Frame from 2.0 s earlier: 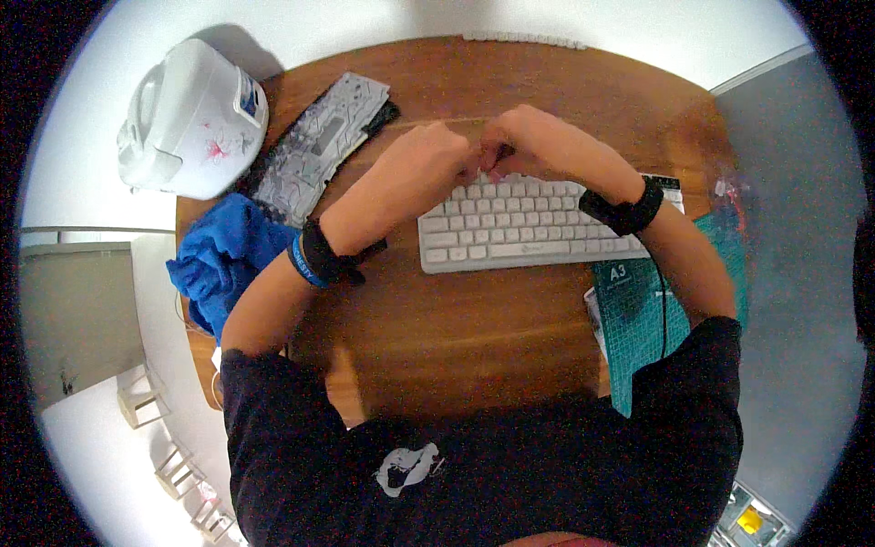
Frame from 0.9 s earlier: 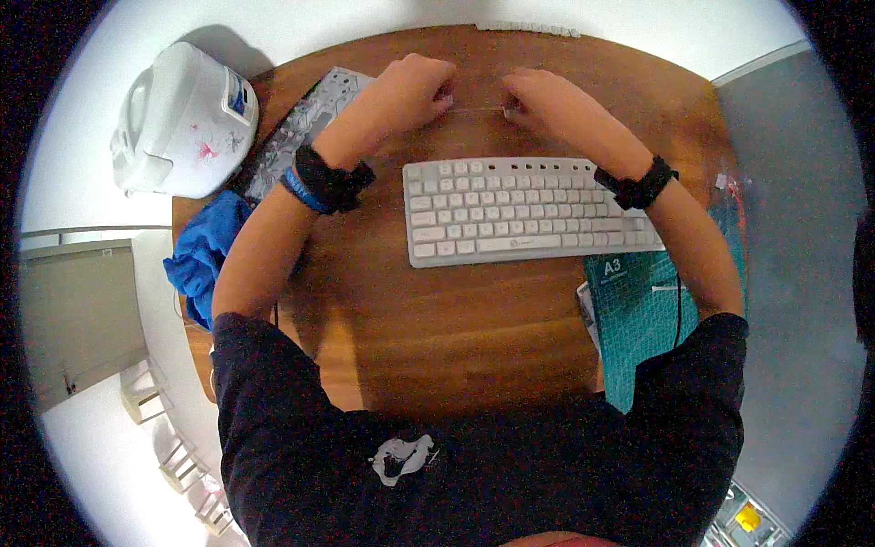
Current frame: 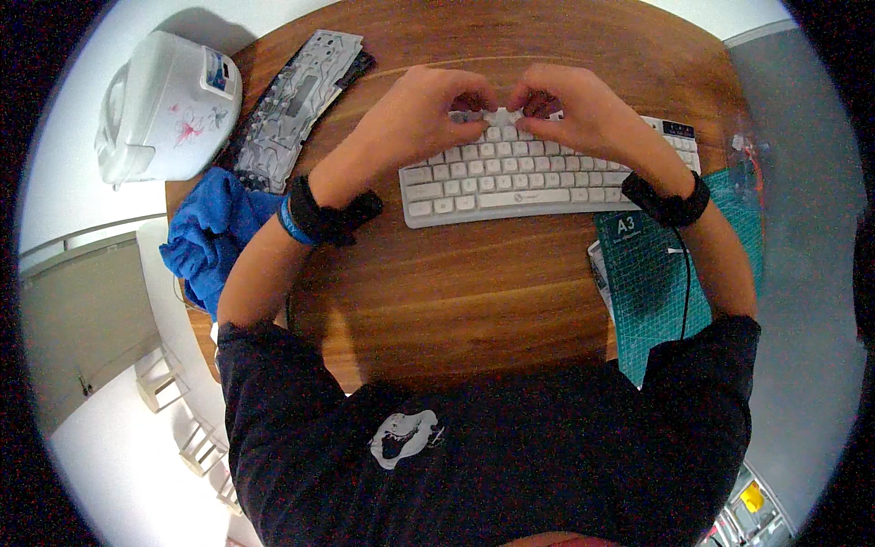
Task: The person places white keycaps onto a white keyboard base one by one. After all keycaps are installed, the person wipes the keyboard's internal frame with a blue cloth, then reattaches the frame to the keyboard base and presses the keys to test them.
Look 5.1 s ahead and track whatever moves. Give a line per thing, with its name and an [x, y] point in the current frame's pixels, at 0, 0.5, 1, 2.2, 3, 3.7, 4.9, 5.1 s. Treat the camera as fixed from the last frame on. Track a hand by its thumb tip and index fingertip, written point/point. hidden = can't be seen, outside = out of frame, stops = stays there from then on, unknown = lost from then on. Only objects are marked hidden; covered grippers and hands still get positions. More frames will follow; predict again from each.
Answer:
white keycap: outside outside outside outside [459, 9] [539, 113] [533, 118] [532, 117]
white keycap: outside outside outside outside [502, 11] [554, 113] [543, 115] [543, 116]
left hand: [484, 124]/[487, 107] [484, 123]/[485, 112] [486, 125]/[488, 115] [484, 99]/[478, 93] [459, 14]/[457, 8] [531, 119]/[541, 102] [516, 121]/[518, 119] [517, 122]/[530, 119]
right hand: [522, 121]/[518, 105] [525, 120]/[519, 104] [523, 116]/[524, 101] [521, 113]/[516, 105] [509, 18]/outside [561, 120]/[553, 102] [549, 117]/[547, 105] [545, 118]/[549, 106]

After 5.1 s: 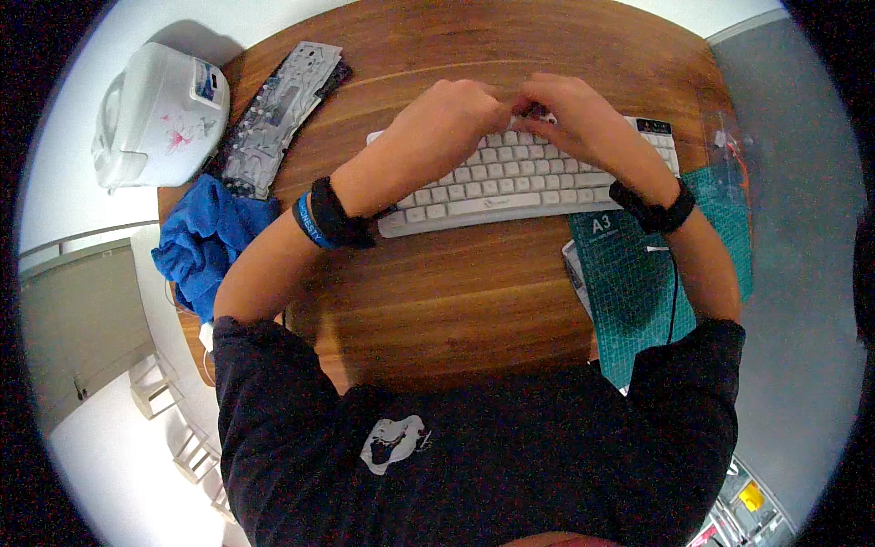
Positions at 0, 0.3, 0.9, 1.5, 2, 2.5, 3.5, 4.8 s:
white keycap: [506, 122] [506, 121] [508, 123] [478, 128] [456, 133] [456, 133] [456, 133] hidden
white keycap: [517, 120] [514, 120] hidden hidden [473, 131] [473, 131] [473, 131] hidden
white keycap: outside outside outside outside outside [472, 38] hidden [491, 127]
white keycap: outside outside outside outside outside [485, 20] hidden [520, 129]
white keyboard: [526, 174] [526, 174] [527, 178] [508, 182] [497, 180] stops
left hand: [490, 127]/[502, 123] [487, 129]/[495, 120] [485, 123]/[486, 124] [451, 133]/[445, 138] [467, 5]/outside [457, 24]/[454, 18] [463, 31]/[464, 24] [488, 133]/[490, 119]
right hand: [519, 122]/[523, 110] [520, 121]/[522, 106] [521, 123]/[516, 110] [500, 123]/[491, 112] [497, 5]/outside [504, 37]/[498, 23] [474, 57]/[474, 36] [531, 136]/[518, 118]

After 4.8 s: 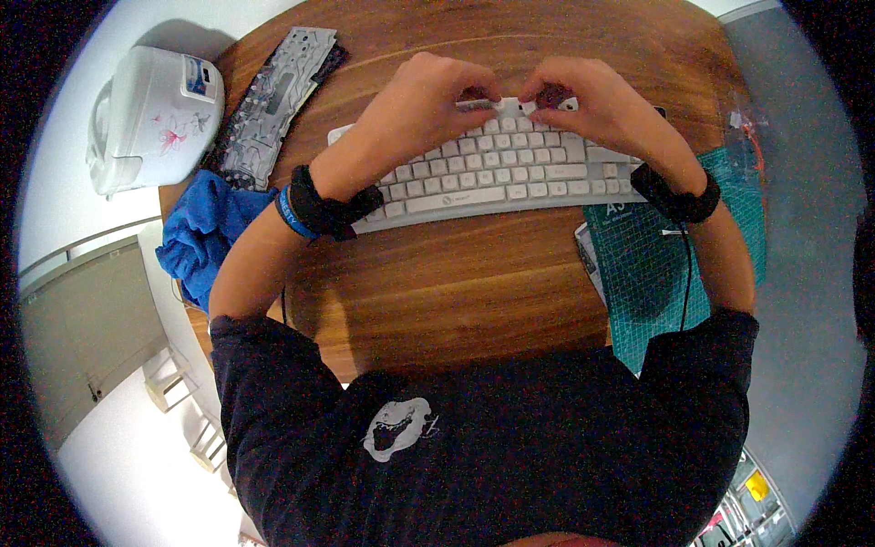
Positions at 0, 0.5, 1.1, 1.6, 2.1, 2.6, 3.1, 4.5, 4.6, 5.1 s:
left hand: [492, 111]/[494, 96] [485, 115]/[488, 106] [494, 114]/[510, 90] [498, 115]/[524, 95] [498, 112]/[514, 93] [486, 115]/[486, 108] [476, 109]/[477, 106] [482, 82]/[484, 76] [485, 61]/[487, 57] outside
right hand: [538, 113]/[524, 94] [534, 109]/[517, 92] [527, 110]/[524, 96] [524, 109]/[522, 89] [524, 106]/[529, 87] [523, 107]/[527, 87] [525, 104]/[527, 85] [546, 40]/[536, 6] [542, 26]/outside outside

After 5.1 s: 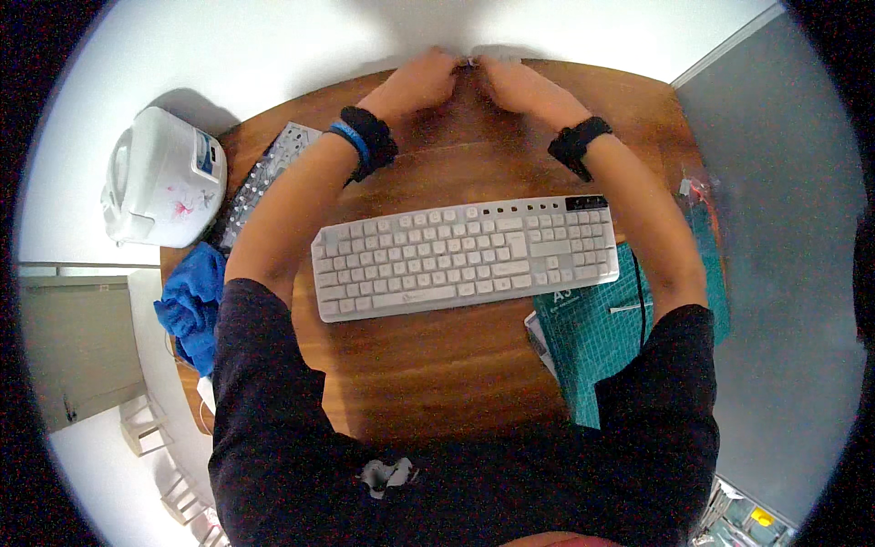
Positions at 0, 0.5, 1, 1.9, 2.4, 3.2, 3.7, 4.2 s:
white keycap: [465, 62] [432, 117] [480, 215] [473, 213] [487, 220] [481, 216] [483, 216] hidden
white keycap: [474, 60] [479, 115] [518, 194] [514, 212] [511, 215] [507, 214] [495, 214] [490, 213]
left hand: [452, 76]/[459, 70] [435, 124]/[437, 114] [479, 220]/[483, 205] [472, 220]/[480, 203] [486, 225]/[488, 210] [476, 218]/[479, 207] [480, 224]/[486, 214] [472, 219]/[467, 219]
right hand: [482, 81]/[474, 63] [483, 113]/[476, 102] [519, 193]/[515, 180] [516, 222]/[506, 203] [514, 219]/[504, 198] [510, 218]/[508, 199] [501, 218]/[503, 202] [495, 207]/[495, 197]

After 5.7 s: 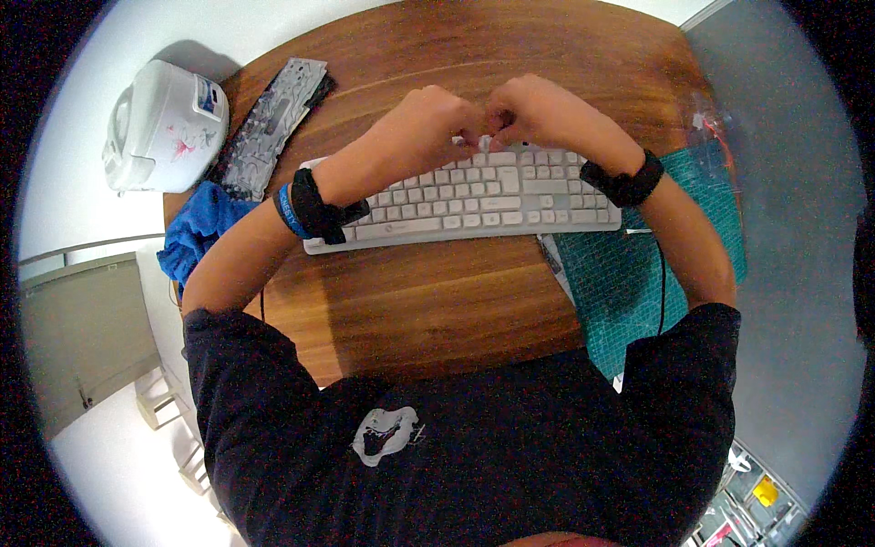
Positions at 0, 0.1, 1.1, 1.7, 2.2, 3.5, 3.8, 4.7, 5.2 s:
white keycap: hidden hidden outside outside [463, 48] [503, 142] [502, 140] [505, 143] hidden
white keycap: hidden hidden outside outside [511, 50] [529, 139] [531, 138] [526, 139] [521, 142]
left hand: [469, 152]/[471, 142] [469, 150]/[470, 140] [475, 135]/[476, 135] [487, 13]/outside [467, 48]/[467, 39] [500, 154]/[508, 125] [497, 152]/[509, 130] [497, 154]/[502, 144] [492, 149]/[491, 147]
right hand: [500, 147]/[501, 130] [499, 147]/[501, 130] [500, 141]/[498, 129] [511, 19]/outside [520, 51]/[515, 36] [539, 152]/[522, 122] [540, 152]/[527, 128] [537, 147]/[526, 130] [534, 146]/[529, 129]

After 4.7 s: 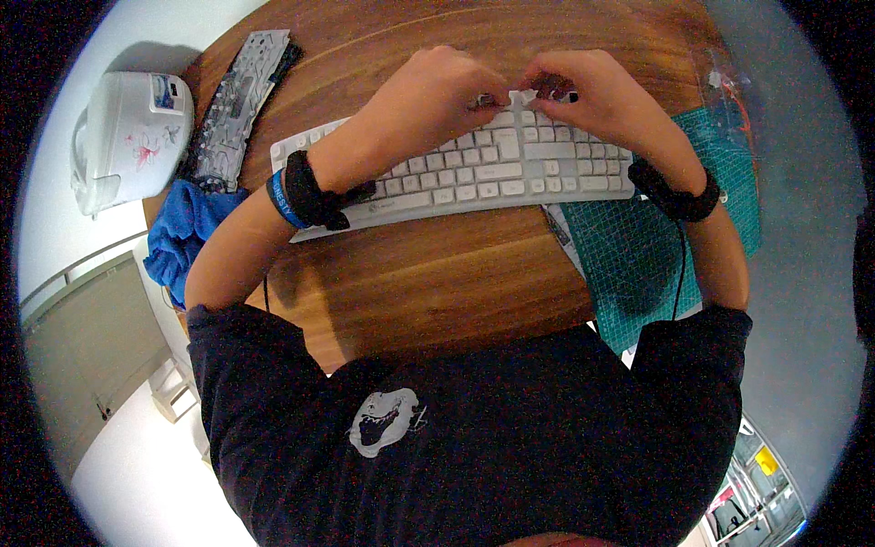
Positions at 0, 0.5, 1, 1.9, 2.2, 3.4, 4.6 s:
white keycap: outside outside outside outside outside [508, 64] [547, 100]
white keycap: outside outside outside outside outside [567, 55] [574, 101]
left hand: [494, 113]/[498, 101] [487, 108]/[486, 105] [491, 103]/[493, 101] [477, 110]/[486, 106] [489, 38]/[493, 33] [504, 70]/[508, 58] [530, 106]/[535, 89]
right hand: [539, 103]/[525, 83] [536, 102]/[529, 82] [537, 93]/[531, 82] [530, 82]/[524, 77] [527, 25]/[517, 3] [563, 58]/[555, 43] [573, 112]/[556, 83]

